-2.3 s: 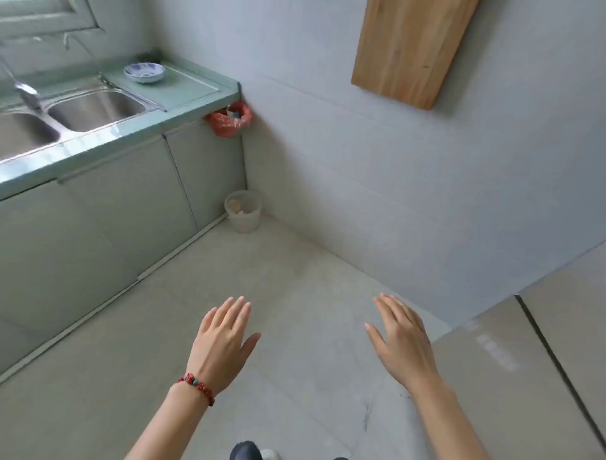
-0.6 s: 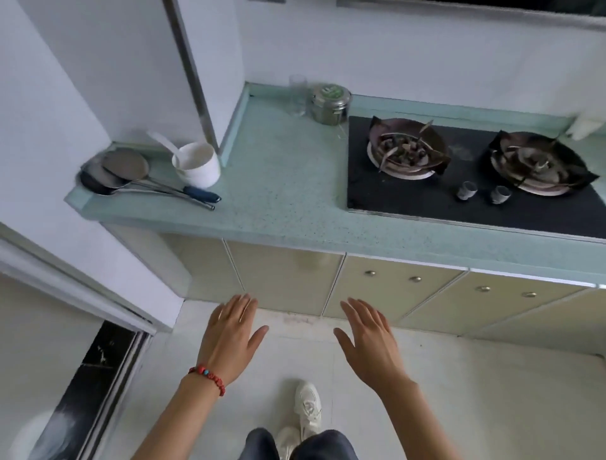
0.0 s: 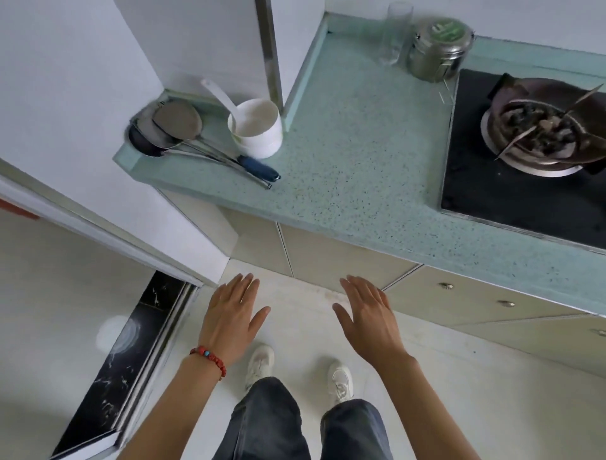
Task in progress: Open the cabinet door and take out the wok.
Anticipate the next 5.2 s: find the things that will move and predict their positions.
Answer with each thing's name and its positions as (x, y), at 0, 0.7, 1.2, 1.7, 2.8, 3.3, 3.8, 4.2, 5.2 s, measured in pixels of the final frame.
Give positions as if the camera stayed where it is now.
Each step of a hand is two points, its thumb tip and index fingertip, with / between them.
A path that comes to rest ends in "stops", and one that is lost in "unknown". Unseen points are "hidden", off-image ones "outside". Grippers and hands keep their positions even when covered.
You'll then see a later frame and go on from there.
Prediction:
black wok with long handle: hidden hidden hidden (325, 250) (325, 250) (325, 250) (325, 250) (325, 250) (329, 233)
pale green cabinet door with silver lining: (256, 242) (256, 242) (248, 237) (204, 236) (183, 257) (159, 258) stops
pale green cabinet door with silver lining: (336, 264) (336, 264) (347, 260) (358, 281) (386, 331) (417, 345) stops
left hand: (268, 296)/(253, 296) (263, 231)/(264, 222) (263, 225)/(263, 214) (228, 269)/(224, 272) (122, 315)/(119, 315) (165, 349)/(170, 326) (240, 324)/(237, 300) (285, 300)/(278, 293) (305, 277)/(300, 272)
right hand: (338, 308)/(343, 287) (292, 240)/(295, 235) (283, 232)/(285, 228) (281, 278)/(280, 290) (370, 422)/(365, 432) (263, 376)/(289, 359) (307, 333)/(324, 321) (327, 313)/(340, 305) (339, 264)/(336, 269)

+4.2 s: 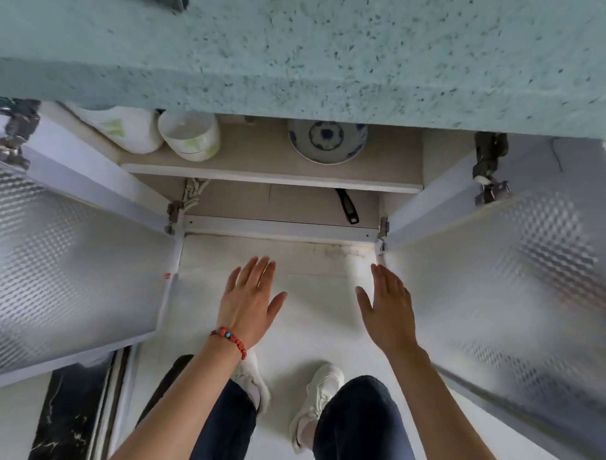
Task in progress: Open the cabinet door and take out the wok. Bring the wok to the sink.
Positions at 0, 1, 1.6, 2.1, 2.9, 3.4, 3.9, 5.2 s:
black wok with long handle: (340, 188) (317, 168) (318, 188) (317, 190) (311, 213) (310, 246) (304, 325) hidden
left hand: (285, 285)/(267, 274) (298, 238)/(288, 232) (328, 231)/(322, 226) (335, 236)/(335, 237) (329, 267)/(332, 270) (325, 329)/(330, 334) (279, 456)/outside unknown
right hand: (358, 287)/(374, 268) (339, 210)/(337, 217) (329, 255)/(329, 254) (330, 250)/(329, 253) (327, 284)/(326, 293) (319, 354)/(320, 372) outside unknown

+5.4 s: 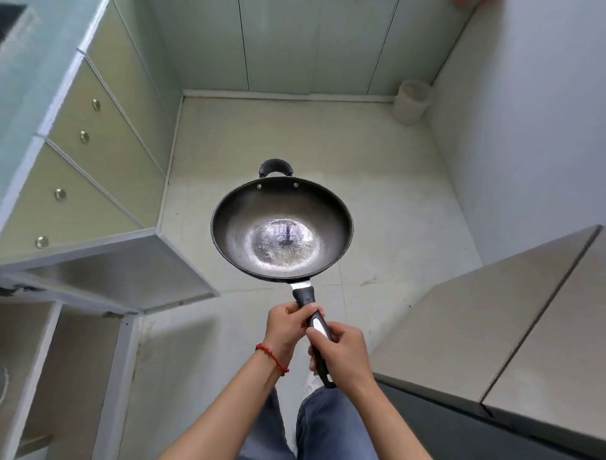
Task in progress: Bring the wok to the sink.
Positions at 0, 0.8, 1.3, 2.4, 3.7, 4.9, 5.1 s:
black wok with long handle: (282, 229) (308, 37) outside outside outside outside outside
left hand: (318, 307)/(323, 312) (341, 114)/(344, 116) (316, 26)/(318, 23) outside outside outside outside
right hand: (309, 332)/(311, 344) (340, 123)/(344, 133) (313, 28)/(315, 29) outside outside outside outside

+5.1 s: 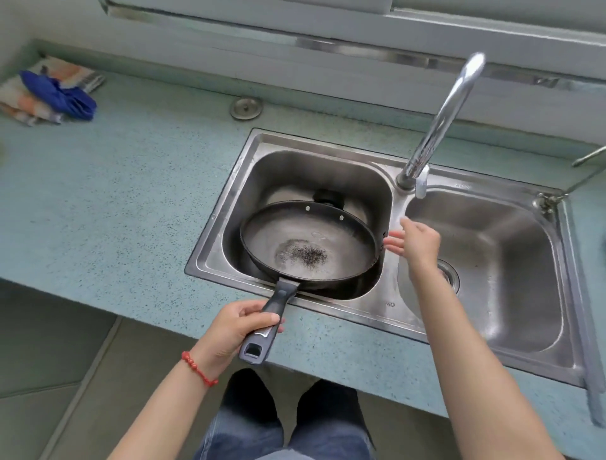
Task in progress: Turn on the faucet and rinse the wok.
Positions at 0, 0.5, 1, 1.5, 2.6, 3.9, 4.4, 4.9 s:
black wok with long handle: (310, 244) (318, 239) (317, 239) (306, 241) (283, 236) (279, 226) (277, 219) (278, 178)
chrome faucet lever: (421, 184) (427, 176) (430, 173) (429, 180) stops
left hand: (282, 321)/(283, 314) (282, 318)/(283, 310) (281, 320)/(282, 312) (284, 311)/(286, 313) (286, 329)/(295, 327) (310, 342)/(310, 349) (307, 327)/(316, 328) (321, 330)/(314, 327)
right hand: (401, 220)/(396, 226) (425, 190)/(423, 193) (430, 182)/(428, 187) (375, 244)/(369, 247) (254, 337)/(252, 344) (284, 389)/(290, 400) (282, 392)/(285, 383) (304, 381)/(300, 363)

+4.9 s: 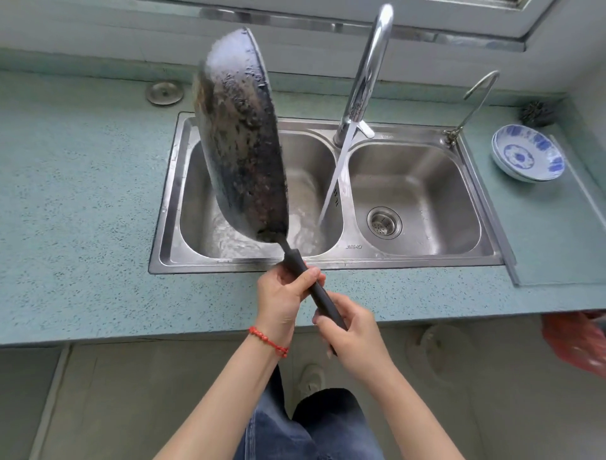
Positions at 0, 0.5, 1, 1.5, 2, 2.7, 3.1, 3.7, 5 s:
black wok with long handle: (242, 138) (264, 164) (277, 198) (298, 206) (319, 193) (318, 193) (330, 194) (307, 194) (314, 201)
left hand: (317, 271)/(311, 268) (312, 276)/(312, 276) (312, 270)/(313, 274) (326, 271)/(327, 275) (333, 265)/(339, 270) (338, 275)/(337, 276) (344, 277)/(346, 280) (333, 275)/(331, 276) (336, 272)/(343, 275)
right hand: (315, 317)/(307, 305) (312, 329)/(302, 306) (303, 328)/(301, 319) (314, 320)/(314, 315) (322, 315)/(324, 313) (323, 323)/(319, 314) (329, 328)/(326, 319) (319, 326)/(313, 314) (331, 325)/(325, 315)

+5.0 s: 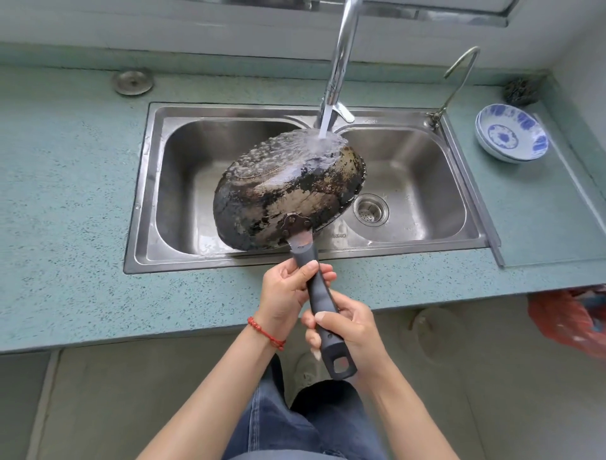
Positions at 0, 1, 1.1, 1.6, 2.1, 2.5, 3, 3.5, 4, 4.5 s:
black wok with long handle: (289, 190) (222, 169) (220, 168) (186, 132) (203, 132) (214, 136) (220, 163) (237, 194) stops
left hand: (316, 262)/(323, 265) (294, 250)/(297, 253) (292, 251)/(295, 254) (274, 237)/(293, 235) (282, 243)/(289, 248) (279, 251)/(288, 254) (277, 259)/(282, 264) (274, 266)/(281, 274) (262, 251)/(270, 261) (263, 248)/(263, 260)
right hand: (310, 318)/(304, 308) (278, 290)/(281, 289) (275, 295)/(277, 292) (279, 305)/(269, 281) (280, 294)/(275, 290) (276, 305)/(280, 307) (269, 312)/(265, 319) (260, 304)/(253, 313) (244, 271)/(244, 287) (238, 264)/(238, 285)

